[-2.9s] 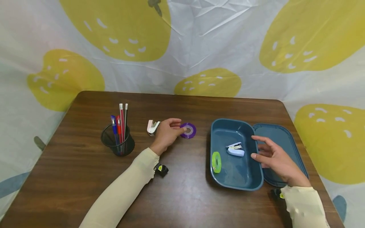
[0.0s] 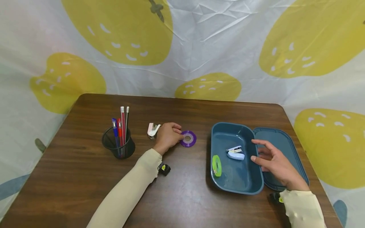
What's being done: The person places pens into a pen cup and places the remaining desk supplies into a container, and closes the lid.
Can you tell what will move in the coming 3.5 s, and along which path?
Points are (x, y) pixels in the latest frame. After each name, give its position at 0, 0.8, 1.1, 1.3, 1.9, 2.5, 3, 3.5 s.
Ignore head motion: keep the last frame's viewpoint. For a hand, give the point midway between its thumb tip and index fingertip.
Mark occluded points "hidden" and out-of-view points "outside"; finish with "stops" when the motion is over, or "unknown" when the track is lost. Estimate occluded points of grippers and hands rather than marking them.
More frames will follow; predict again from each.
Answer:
purple tape roll: (188, 139) (188, 139) (188, 140) (188, 141) (189, 141) (192, 136) (203, 136) (212, 137)
left hand: (185, 132) (185, 133) (186, 133) (186, 134) (187, 134) (190, 131) (200, 131) (208, 132)

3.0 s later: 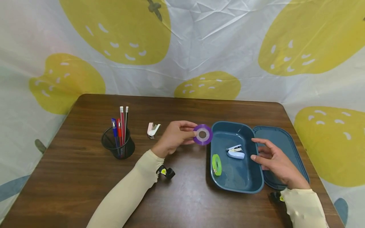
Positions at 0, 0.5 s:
purple tape roll: (202, 135) (212, 136)
left hand: (199, 130) (208, 132)

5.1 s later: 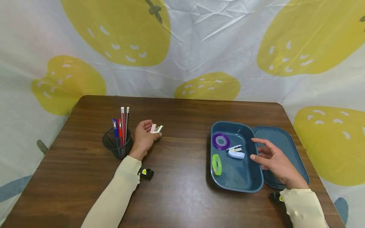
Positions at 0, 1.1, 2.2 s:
pink and white mini stapler: (156, 129) (165, 128) (176, 126)
left hand: (160, 127) (168, 126) (177, 127)

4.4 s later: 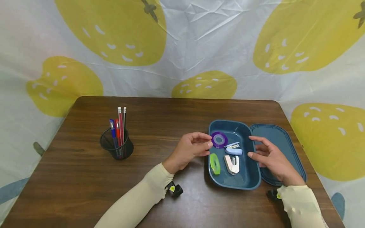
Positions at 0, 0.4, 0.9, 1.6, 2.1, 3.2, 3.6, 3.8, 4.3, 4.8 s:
blue container lid: (277, 153) (277, 153) (277, 153) (277, 153) (277, 153) (277, 155) (278, 155) (278, 154) (278, 152) (282, 148)
left hand: (212, 141) (210, 140) (208, 139) (208, 142) (210, 146) stops
right hand: (247, 143) (247, 143) (247, 142) (272, 146) (286, 147) (294, 154) (295, 154) (296, 153) (296, 146) (299, 138)

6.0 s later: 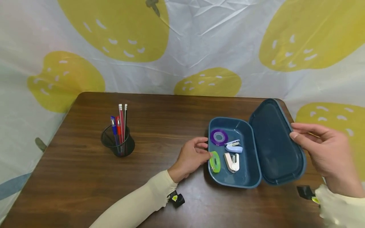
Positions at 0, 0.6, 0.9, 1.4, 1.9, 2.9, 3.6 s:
blue container lid: (277, 143) (269, 145) (261, 145) (252, 145) (249, 145) (247, 147) (241, 150)
left hand: (211, 145) (223, 137) (239, 135) (245, 131) (239, 131) (233, 136) (219, 137)
right hand: (287, 128) (271, 132) (260, 133) (244, 136) (240, 137) (258, 137) (255, 139)

